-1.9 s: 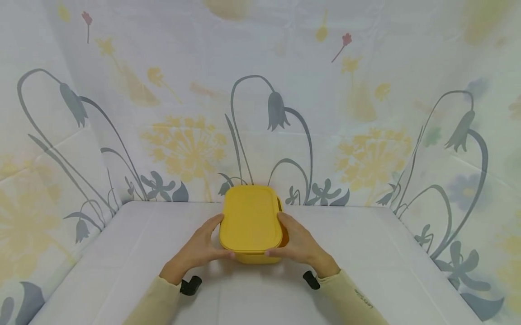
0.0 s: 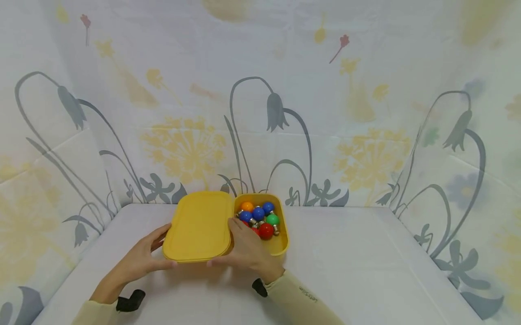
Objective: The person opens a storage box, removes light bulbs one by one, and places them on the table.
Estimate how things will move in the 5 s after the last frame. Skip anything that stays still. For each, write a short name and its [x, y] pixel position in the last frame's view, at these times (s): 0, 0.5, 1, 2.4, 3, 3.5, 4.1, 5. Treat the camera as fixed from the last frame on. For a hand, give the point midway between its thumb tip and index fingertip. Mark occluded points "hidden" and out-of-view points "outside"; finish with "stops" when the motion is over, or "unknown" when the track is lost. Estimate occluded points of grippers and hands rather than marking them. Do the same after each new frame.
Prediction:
yellow box lid: [200, 226] [188, 225] [179, 226] [181, 230] [181, 232] stops
left hand: [179, 241] [167, 240] [155, 241] [159, 241] [158, 243] [161, 248] [161, 242] [197, 238]
right hand: [219, 237] [207, 238] [196, 238] [195, 243] [197, 240] [200, 240] [202, 240] [227, 228]

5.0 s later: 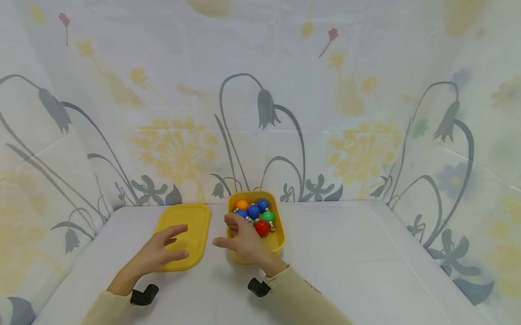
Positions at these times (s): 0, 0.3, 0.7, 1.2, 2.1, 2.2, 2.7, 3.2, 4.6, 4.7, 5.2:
red light bulb: [248, 233] [248, 233] [248, 233] [248, 233] [247, 235] [247, 235] [248, 236] [250, 231] [293, 208] [293, 209] [291, 213]
left hand: [192, 238] [208, 238] [221, 237] [233, 237] [237, 237] stops
right hand: [222, 227] [238, 224] [248, 222] [248, 228] [247, 237] [247, 237] [248, 238] [248, 234] [291, 208] [291, 210] [290, 214]

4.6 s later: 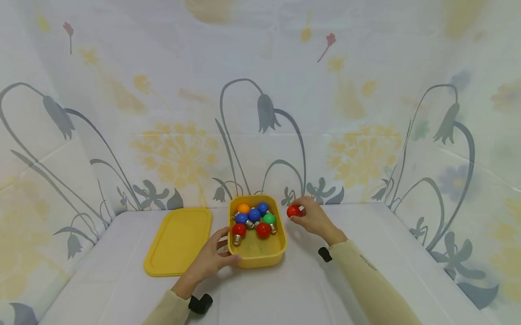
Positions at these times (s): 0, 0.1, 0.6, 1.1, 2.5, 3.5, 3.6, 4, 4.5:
right hand: [293, 212] [292, 214] [291, 218] [291, 218] [280, 212] [259, 231] [258, 234] [256, 237] [255, 238]

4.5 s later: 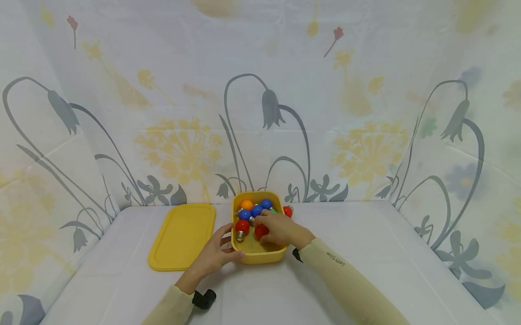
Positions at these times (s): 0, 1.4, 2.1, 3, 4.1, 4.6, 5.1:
red light bulb: [261, 231] [284, 210] [303, 208] [301, 213] stops
right hand: [259, 234] [283, 211] [300, 209] [300, 214] [304, 213] [301, 206] [274, 211]

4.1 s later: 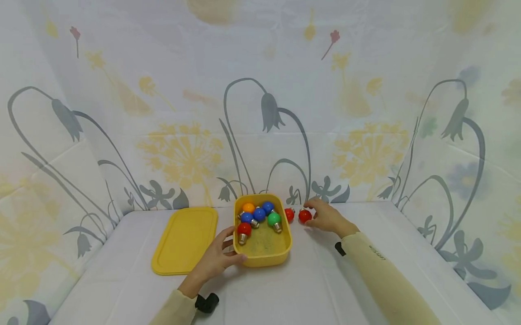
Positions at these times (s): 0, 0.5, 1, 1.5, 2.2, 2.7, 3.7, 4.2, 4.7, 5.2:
red light bulb: [244, 231] [244, 231] [244, 231] [244, 231] [244, 231] [245, 231] [249, 232] [258, 215] [278, 203] [304, 208]
right hand: [305, 215] [303, 208] [276, 213] [257, 220] [247, 228] [247, 235] [252, 233] [258, 218] [279, 204] [305, 208]

